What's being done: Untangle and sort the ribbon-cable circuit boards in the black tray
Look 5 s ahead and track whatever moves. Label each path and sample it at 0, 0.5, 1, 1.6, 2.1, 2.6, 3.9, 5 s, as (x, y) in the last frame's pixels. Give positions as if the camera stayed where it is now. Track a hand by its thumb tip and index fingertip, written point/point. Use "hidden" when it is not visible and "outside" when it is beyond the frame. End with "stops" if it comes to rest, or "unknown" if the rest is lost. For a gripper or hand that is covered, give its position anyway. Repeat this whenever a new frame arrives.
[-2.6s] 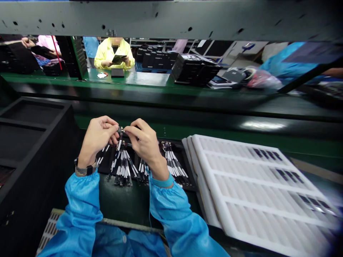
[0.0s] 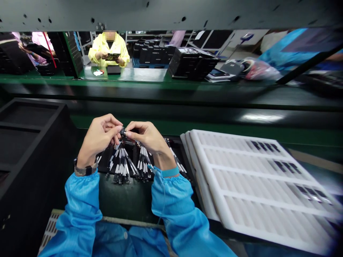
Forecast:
right hand: (123, 134)/(126, 135) (122, 134)/(125, 135) (121, 135)/(123, 135) (121, 135)/(124, 136) (121, 135)/(124, 136) (128, 127)/(129, 131) (125, 124)/(124, 126) (120, 125)/(122, 127)

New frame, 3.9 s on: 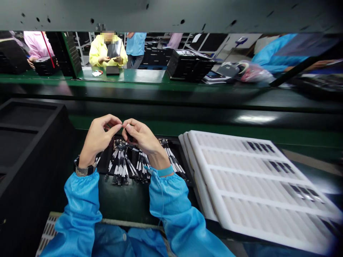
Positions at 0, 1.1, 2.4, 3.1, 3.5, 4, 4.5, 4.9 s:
small circuit board with black-and-white ribbon cable: hidden hidden (102, 143) (102, 143) (103, 142) (103, 137) (116, 134) (117, 137)
left hand: (123, 126)/(122, 126) (122, 129)/(120, 130) (100, 143)/(100, 138) (103, 144)/(102, 141) (104, 142)/(102, 141) (105, 134)/(105, 131) (118, 133)/(117, 129) (118, 136)/(117, 135)
right hand: (124, 125)/(123, 127) (120, 127)/(121, 128) (124, 127)/(126, 130) (122, 131)/(123, 134) (120, 132)/(122, 135) stops

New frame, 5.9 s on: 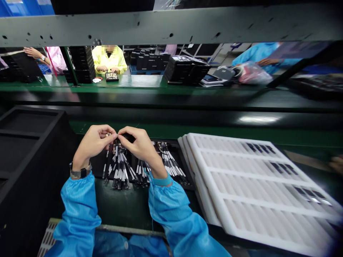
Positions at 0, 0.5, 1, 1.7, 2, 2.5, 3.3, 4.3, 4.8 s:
left hand: (125, 138)/(116, 139) (117, 134)/(116, 134) (117, 136)/(114, 132) (116, 138)/(114, 136) (115, 137)/(112, 135) (118, 141)/(115, 139) (121, 143)/(116, 140) stops
right hand: (119, 136)/(117, 140) (119, 136)/(117, 139) (117, 138)/(118, 142) (117, 140)/(118, 144) (117, 141)/(117, 143) (117, 143)/(118, 146) (118, 145)/(120, 147) (118, 146)/(122, 147) (118, 141)/(122, 143)

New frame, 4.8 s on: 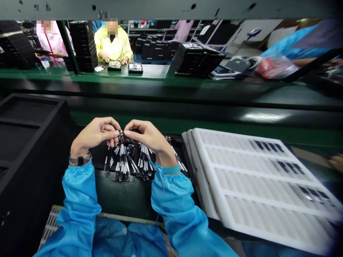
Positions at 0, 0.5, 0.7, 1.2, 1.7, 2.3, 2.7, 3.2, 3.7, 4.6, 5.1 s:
small circuit board with black-and-white ribbon cable: (121, 136) (125, 129) (127, 128) hidden hidden hidden hidden hidden hidden hidden hidden
small circuit board with black-and-white ribbon cable: (109, 146) (109, 146) (109, 146) (109, 146) (94, 137) (92, 126) (119, 132) (121, 133) (121, 137) (116, 131) (117, 130)
left hand: (124, 135)/(120, 131) (107, 135)/(109, 134) (108, 139)/(108, 135) (110, 139)/(109, 138) (102, 135)/(103, 134) (104, 125)/(103, 121) (121, 130)/(121, 127) (123, 131)/(121, 130) (124, 137)/(122, 134) (121, 130)/(119, 128) (119, 131)/(120, 127)
right hand: (122, 133)/(125, 135) (129, 124)/(131, 130) (127, 124)/(132, 131) (120, 133)/(126, 137) (119, 135)/(124, 138) (124, 129)/(126, 133) (123, 131)/(125, 134) (123, 132)/(125, 135) (122, 138)/(125, 139) (125, 135)/(121, 129) (125, 134)/(122, 126)

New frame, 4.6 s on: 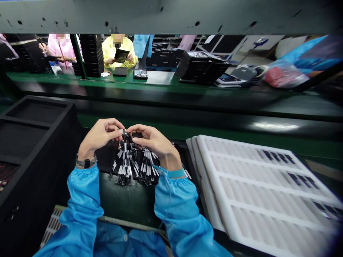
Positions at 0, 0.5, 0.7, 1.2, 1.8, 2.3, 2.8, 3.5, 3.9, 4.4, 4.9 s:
small circuit board with black-and-white ribbon cable: hidden hidden hidden (131, 132) (128, 126) (134, 117) (130, 120) (137, 115) (136, 116) (131, 120) (135, 118)
small circuit board with black-and-white ribbon cable: (125, 134) (125, 134) (126, 132) (123, 131) (124, 126) (127, 132) (125, 131) (124, 130) (124, 127) (122, 134) (125, 131)
left hand: (127, 133)/(124, 131) (124, 134)/(125, 131) (125, 132)/(125, 133) (124, 131)/(125, 126) (128, 125)/(128, 123) (129, 131)/(129, 127) (129, 130)/(125, 128) (127, 136)/(123, 135) (125, 131)/(123, 123) (121, 138)/(123, 128) (126, 139)/(127, 126)
right hand: (130, 139)/(126, 133) (130, 138)/(127, 130) (131, 136)/(128, 128) (128, 138)/(126, 128) (129, 129)/(129, 122) (137, 123)/(139, 116) (132, 127)/(137, 121) (136, 123)/(143, 117) (135, 122)/(141, 118) (132, 126)/(136, 121) (133, 123)/(140, 119)

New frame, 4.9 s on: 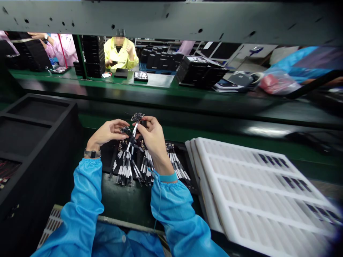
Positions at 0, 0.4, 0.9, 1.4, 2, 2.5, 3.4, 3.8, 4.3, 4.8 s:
small circuit board with black-and-white ribbon cable: (137, 119) (134, 121) (129, 129) (124, 130) stops
small circuit board with black-and-white ribbon cable: (126, 131) (127, 133) (127, 134) (122, 134) (123, 132) (124, 133) (123, 133) (122, 132) (121, 131) (120, 131)
left hand: (128, 139)/(128, 127) (129, 133)/(127, 129) (128, 134)/(126, 129) (124, 131)/(123, 127) (125, 126)/(122, 125) (126, 130)/(119, 130) (124, 129)/(123, 123) (124, 129)/(119, 127) (123, 128)/(114, 130) (120, 130)/(114, 132)
right hand: (135, 124)/(142, 120) (135, 129)/(137, 120) (133, 133)/(131, 126) (129, 141)/(121, 133) (129, 135)/(127, 130) (129, 137)/(127, 130) (125, 137)/(126, 131) (126, 138)/(127, 130) (129, 133)/(125, 127) (129, 132)/(125, 127)

